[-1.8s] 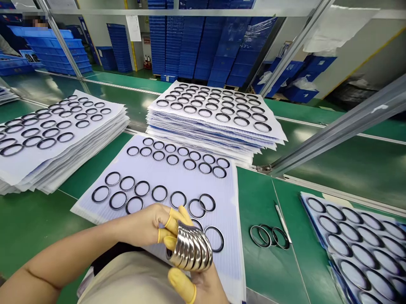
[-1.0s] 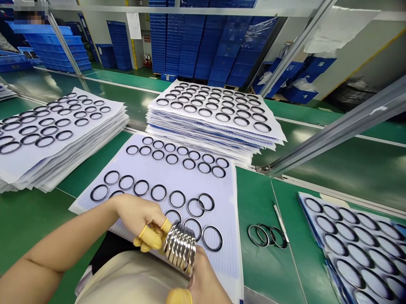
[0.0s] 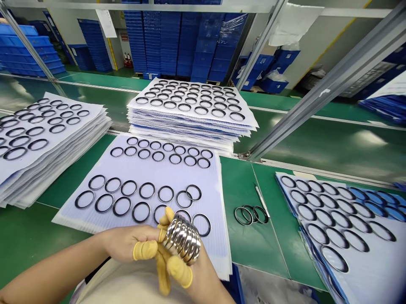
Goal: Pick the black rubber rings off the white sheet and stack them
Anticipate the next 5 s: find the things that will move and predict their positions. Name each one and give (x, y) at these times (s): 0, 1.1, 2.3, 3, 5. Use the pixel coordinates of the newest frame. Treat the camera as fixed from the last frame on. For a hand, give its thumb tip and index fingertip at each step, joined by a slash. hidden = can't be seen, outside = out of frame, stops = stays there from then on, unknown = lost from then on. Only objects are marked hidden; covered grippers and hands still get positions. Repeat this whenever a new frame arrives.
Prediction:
stack of shiny rings: (183, 240) (178, 233) (170, 221) (168, 225) (184, 239)
black and chrome ring: hidden hidden (187, 211) (226, 212) (235, 233)
left hand: (155, 247)/(180, 273) (170, 234)/(165, 243) (164, 220)/(167, 231) (163, 226)/(170, 231) (159, 248)/(179, 270)
right hand: (171, 267)/(163, 221) (179, 256)/(170, 215) (194, 223)/(188, 222) (225, 210)/(222, 207) (172, 296)/(168, 213)

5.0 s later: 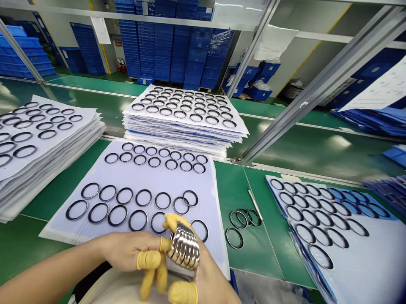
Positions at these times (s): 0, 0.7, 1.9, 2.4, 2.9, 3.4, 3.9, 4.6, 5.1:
stack of shiny rings: (185, 248) (172, 242) (180, 248) (170, 245) (169, 226) (202, 185) (205, 177) (171, 178) (153, 175)
left hand: (161, 260)/(180, 282) (164, 233)/(169, 245) (173, 245)/(172, 255) (156, 242)/(168, 248) (161, 222)/(173, 227) (157, 221)/(166, 214) (149, 217)/(157, 211) stops
right hand: outside/(168, 221) (167, 271)/(151, 261) (173, 293)/(172, 211) (162, 281)/(153, 267) (161, 243)/(156, 243) (200, 186)/(202, 189) (201, 175)/(200, 175) (168, 177)/(167, 178) (149, 175)/(149, 173)

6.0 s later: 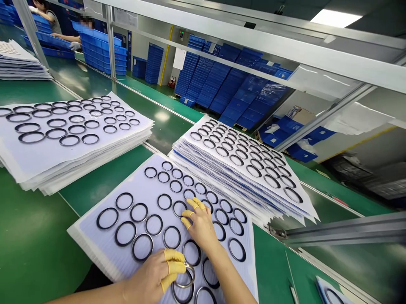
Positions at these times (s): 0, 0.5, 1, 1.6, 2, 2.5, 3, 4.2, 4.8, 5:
black and chrome ring: (184, 274) (192, 280) outside outside outside outside outside (202, 272) (150, 188) (150, 188)
left hand: (175, 273)/(187, 272) (189, 276)/(190, 268) (216, 276)/(224, 275) outside outside outside outside (183, 294)/(192, 278) (161, 284)/(164, 277) (154, 290)/(167, 276)
right hand: (185, 217)/(181, 215) (212, 277)/(203, 268) outside outside outside outside outside (203, 288)/(198, 278) (158, 195)/(155, 193) (164, 208)/(161, 204)

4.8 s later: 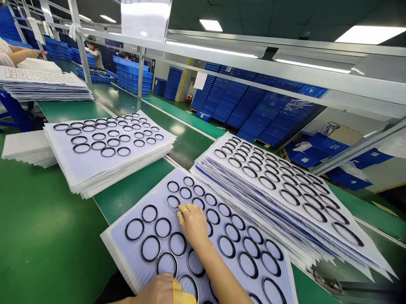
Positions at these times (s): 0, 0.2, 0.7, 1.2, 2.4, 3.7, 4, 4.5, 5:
right hand: (181, 212)/(179, 209) (187, 226)/(185, 222) (214, 234)/(210, 229) outside outside outside outside outside outside

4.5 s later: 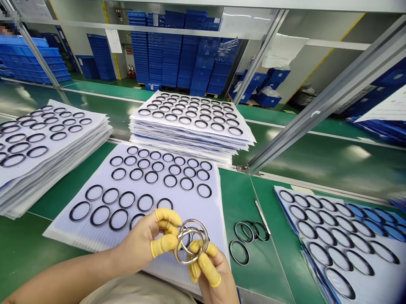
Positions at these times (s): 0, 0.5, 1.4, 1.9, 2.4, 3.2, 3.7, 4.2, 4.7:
black and chrome ring: (194, 236) (205, 244) (201, 238) (200, 243) (195, 234) (183, 240) (182, 238) (182, 236) (183, 240)
black and chrome ring: (190, 245) (205, 244) (198, 236) (194, 243) (187, 232) (172, 238) (172, 237) (172, 236) (175, 239)
black and chrome ring: (164, 206) (164, 205) (185, 234) (197, 242) (193, 230) (181, 238) (180, 236) (180, 234) (181, 239)
black and chrome ring: (145, 203) (145, 203) (145, 203) (145, 203) (159, 208) (169, 239) (172, 236) (175, 235) (177, 238)
black and chrome ring: (127, 199) (127, 199) (127, 199) (127, 199) (127, 199) (127, 199) (125, 198) (150, 226) (164, 244)
left hand: (177, 238)/(178, 226) (172, 217)/(176, 213) (172, 227)/(166, 236) (161, 216)/(161, 217) (151, 207)/(149, 213) (156, 222)/(151, 233) (128, 203)/(128, 206) (139, 214)/(138, 222) (146, 242)/(146, 251)
right hand: (199, 252)/(191, 250) (214, 257)/(201, 244) (192, 247)/(187, 243) (204, 261)/(196, 242) (187, 244)/(184, 235) (178, 254)/(172, 243) unknown

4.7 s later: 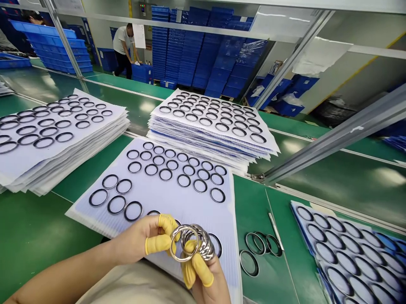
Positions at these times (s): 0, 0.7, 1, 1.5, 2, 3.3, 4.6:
black and chrome ring: (200, 241) (203, 241) (198, 239) (196, 238) (208, 243) (229, 261) hidden
black and chrome ring: (199, 241) (202, 240) (197, 238) (195, 237) (206, 242) (226, 259) hidden
black and chrome ring: (197, 240) (200, 240) (196, 238) (194, 237) (203, 241) (223, 256) hidden
black and chrome ring: (195, 239) (198, 239) (194, 237) (193, 236) (201, 240) (219, 252) hidden
black and chrome ring: (185, 243) (184, 248) (185, 252) (185, 255) (189, 238) (196, 234) (247, 210)
black and chrome ring: (124, 186) (124, 186) (124, 186) (124, 186) (124, 186) (124, 186) (166, 221)
left hand: (173, 239)/(170, 247) (173, 243)/(168, 249) (175, 256)/(166, 260) (179, 271)/(169, 271) (178, 233)/(178, 249) (174, 218)/(178, 214) (154, 210)/(152, 220)
right hand: (193, 256)/(187, 247) (199, 255)/(189, 249) (194, 251)/(185, 250) (194, 250)/(186, 246) (196, 259)/(190, 254) (200, 259)/(210, 248) unknown

